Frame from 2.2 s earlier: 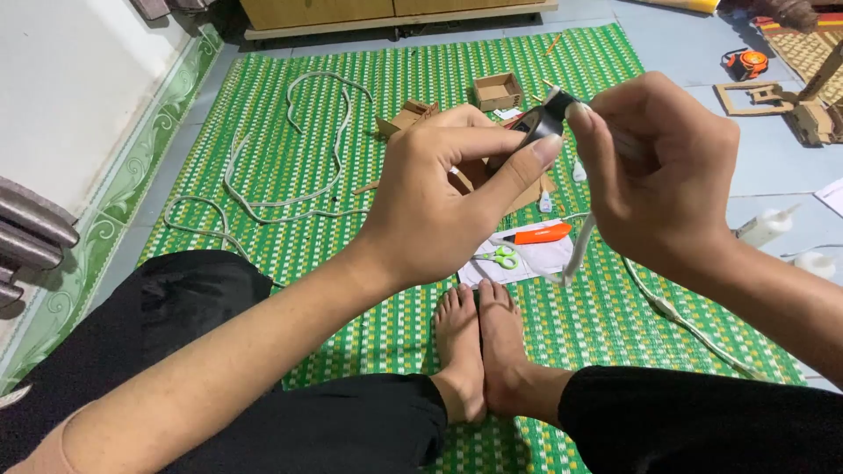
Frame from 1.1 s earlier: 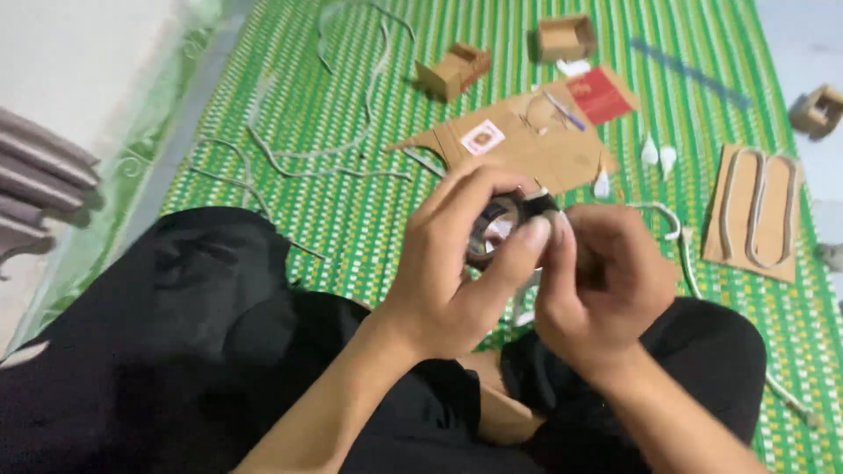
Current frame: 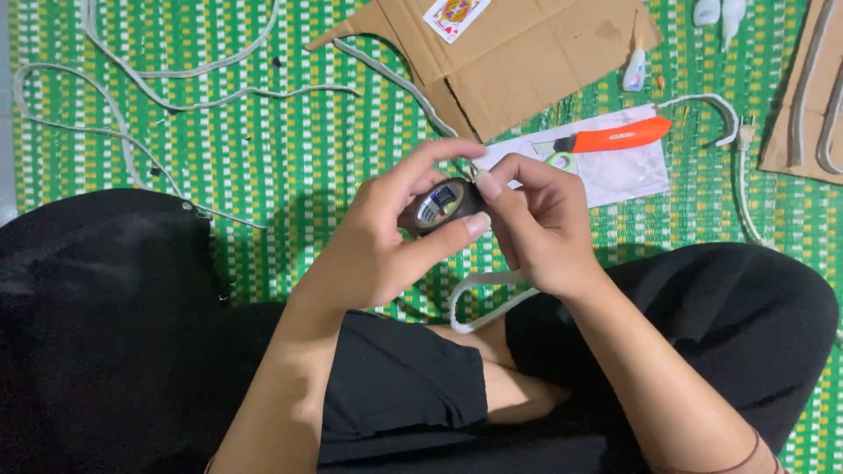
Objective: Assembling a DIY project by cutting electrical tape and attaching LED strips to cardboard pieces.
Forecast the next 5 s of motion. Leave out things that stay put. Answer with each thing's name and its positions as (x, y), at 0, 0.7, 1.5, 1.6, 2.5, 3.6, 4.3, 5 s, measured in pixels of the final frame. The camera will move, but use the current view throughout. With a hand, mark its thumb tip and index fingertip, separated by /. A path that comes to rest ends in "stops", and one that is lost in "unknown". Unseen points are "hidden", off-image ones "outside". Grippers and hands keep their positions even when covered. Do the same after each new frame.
black electrical tape roll: (443, 207) (445, 208) (458, 212) (459, 212) (415, 222) (417, 182) hidden hidden
long grey-white LED strip: (458, 300) (446, 293) (446, 297) (445, 299) (459, 316) (452, 318) (440, 309) (442, 310)
green-handled scissors: (558, 162) (558, 162) (558, 162) (558, 162) (536, 183) (530, 185) (502, 174) (508, 175)
left hand: (478, 231)/(486, 155) (468, 223)/(475, 192) (454, 181)/(474, 206) (463, 182)/(472, 206) (431, 191)/(445, 210) (433, 173)/(438, 202) (447, 174)/(453, 196) (450, 183)/(458, 196)
right hand: (491, 184)/(488, 205) (485, 191)/(480, 199) (480, 191)/(464, 206) (481, 191)/(465, 206) (565, 200)/(561, 171) (527, 215)/(532, 212) (459, 192)/(457, 195) (462, 188)/(459, 196)

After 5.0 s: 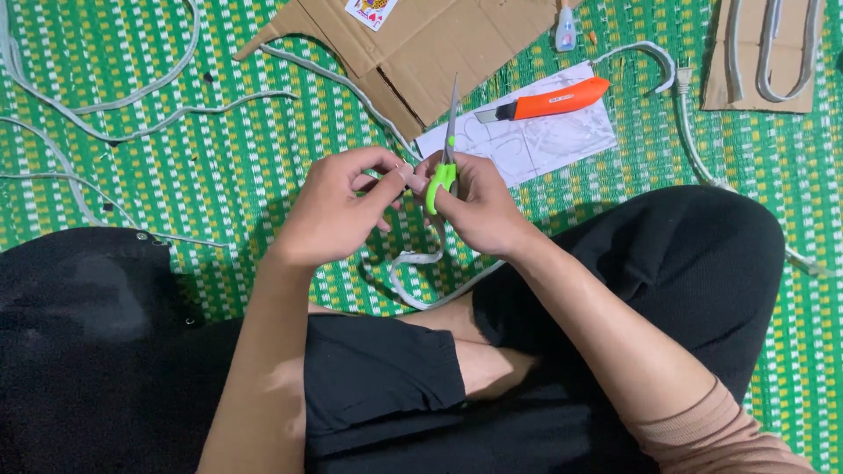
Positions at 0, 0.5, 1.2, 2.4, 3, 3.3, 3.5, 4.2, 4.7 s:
black electrical tape roll: hidden (393, 191) (383, 197) (353, 203) (351, 196) (357, 191) (358, 197) (361, 204) (364, 213)
long grey-white LED strip: (415, 303) (417, 305) (419, 305) (397, 285) (408, 294) (410, 290) (410, 298) (405, 305) (401, 304)
green-handled scissors: (447, 158) (450, 153) (447, 154) (448, 277) (442, 233) (437, 220) (440, 226) (441, 229) (436, 232)
left hand: (398, 175)/(410, 187) (394, 172)/(411, 158) (389, 173)/(411, 169) (398, 234)/(399, 178) (391, 233)/(398, 173) (394, 228)/(398, 166) (395, 235)/(402, 171) (402, 245)/(408, 182) (397, 243)/(405, 190)
right hand: (415, 177)/(415, 186) (420, 179)/(420, 185) (419, 182)/(417, 185) (424, 297)/(433, 302) (440, 260)/(435, 216) (433, 254)/(435, 222) (443, 270)/(442, 242) (446, 265)/(436, 201) (443, 274)/(430, 235)

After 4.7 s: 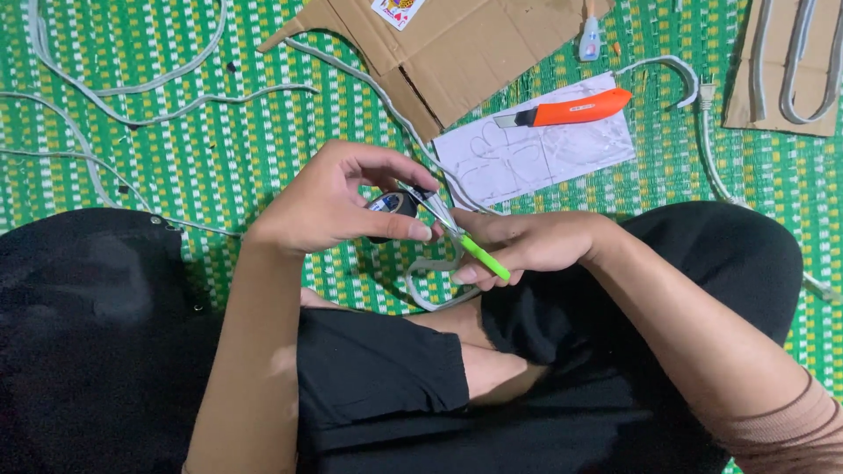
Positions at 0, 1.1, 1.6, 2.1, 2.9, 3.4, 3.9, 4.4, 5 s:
black electrical tape roll: (391, 211) (394, 212) (395, 215) (395, 220) (394, 215) (380, 201) (355, 165) (335, 191) (335, 191)
long grey-white LED strip: (421, 302) (420, 300) (418, 298) (417, 298) (425, 305) (435, 299) stops
green-handled scissors: (458, 234) (460, 239) (459, 230) (456, 233) (474, 198) (495, 169) (498, 159) (491, 165) (489, 155)
left hand: (421, 241)/(433, 191) (420, 248)/(435, 192) (419, 250)/(435, 194) (420, 256)/(441, 195) (428, 244)/(437, 167) (410, 168)/(411, 165) (387, 174)/(370, 148) (450, 163)/(447, 147) (467, 158)/(468, 143)
right hand: (463, 275)/(449, 238) (456, 280)/(425, 274) (457, 263)/(460, 271) (453, 265)/(444, 269) (449, 223)/(451, 217) (465, 195)/(471, 196) (465, 180)/(476, 192) (458, 192)/(467, 198) (477, 185)/(462, 183)

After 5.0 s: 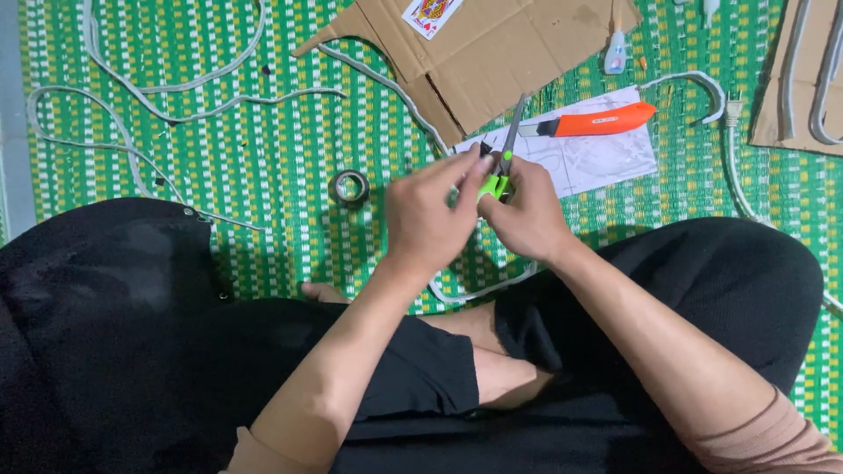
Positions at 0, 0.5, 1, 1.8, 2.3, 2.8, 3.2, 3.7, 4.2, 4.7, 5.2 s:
long grey-white LED strip: (450, 299) (447, 297) (446, 303) (446, 304) (447, 315) (449, 329) (517, 378) (531, 316) (532, 284) (531, 287) (525, 288)
green-handled scissors: (504, 161) (492, 171) (486, 179) (495, 179) (504, 179) (541, 193) (610, 243) (607, 177) (571, 174) (602, 171) (688, 259)
left hand: (482, 161)/(484, 147) (478, 154)/(482, 152) (462, 149)/(465, 157) (456, 146)/(464, 159) (452, 139)/(467, 149) (477, 165)/(497, 164) (490, 180)/(520, 173) (565, 192)/(567, 178) (545, 169)/(540, 183) (516, 158)/(519, 165) (514, 159)/(507, 137)
right hand: (491, 190)/(477, 187) (469, 199)/(469, 203) (454, 203)/(464, 202) (460, 197)/(465, 203) (464, 198)/(466, 202) (470, 213)/(484, 215) (551, 235)/(547, 219) (562, 171)/(550, 183) (555, 162)/(526, 193) (608, 141)/(558, 159) outside/(640, 335)

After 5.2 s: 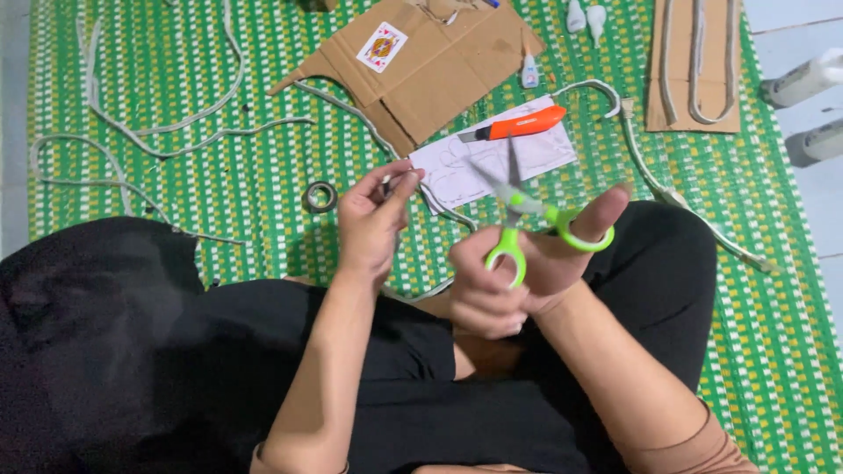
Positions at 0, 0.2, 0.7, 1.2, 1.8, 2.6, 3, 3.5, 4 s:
black electrical tape roll: (320, 196) (320, 196) (320, 196) (320, 196) (320, 196) (320, 196) (320, 196) (351, 206) (353, 199)
long grey-white LED strip: (437, 288) (422, 296) (431, 287) (432, 288) (393, 294) (371, 266) (423, 289) (431, 287) (431, 287)
green-handled scissors: (523, 207) (512, 216) (464, 190) (459, 227) (453, 249) (320, 76) stops
left hand: (416, 179)/(409, 164) (398, 174)/(393, 160) (400, 172)/(392, 164) (454, 210)/(452, 210) (456, 236)/(440, 241) (318, 144)/(354, 145) (389, 166)/(389, 161) (345, 199)/(330, 194) (365, 200)/(351, 205)
right hand: (636, 193)/(510, 285) (623, 214)/(489, 300) (437, 209)/(452, 224) (442, 253)/(440, 242) (469, 284)/(446, 269) (373, 111)/(367, 142) (403, 224)/(405, 234) (427, 223)/(425, 236) (435, 197)/(435, 213)

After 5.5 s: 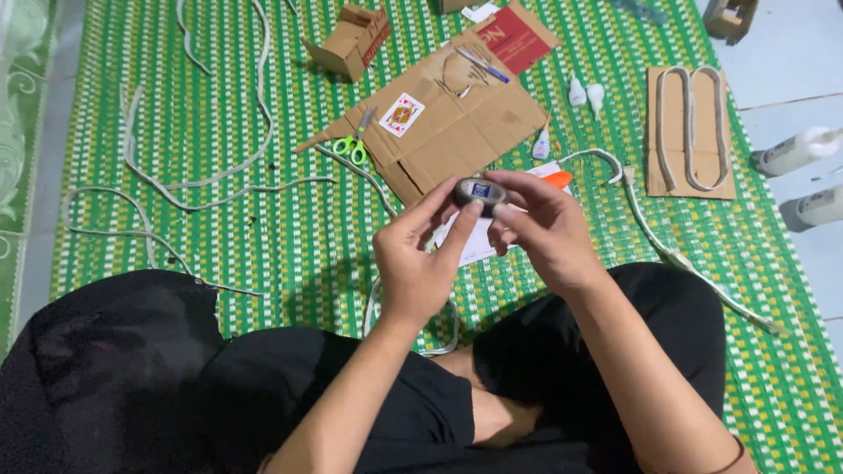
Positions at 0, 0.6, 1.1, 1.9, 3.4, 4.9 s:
black electrical tape roll: (479, 196) (500, 139) (467, 117) (493, 132) (489, 150) (482, 148)
left hand: (479, 214)/(460, 181) (499, 161)/(476, 106) (497, 150)/(463, 101) (504, 179)/(495, 145) (501, 187)/(484, 160) (485, 167)/(485, 150)
right hand: (500, 208)/(492, 175) (507, 160)/(511, 99) (483, 122)/(472, 113) (512, 128)/(479, 157) (505, 143)/(483, 171) (504, 143)/(482, 180)

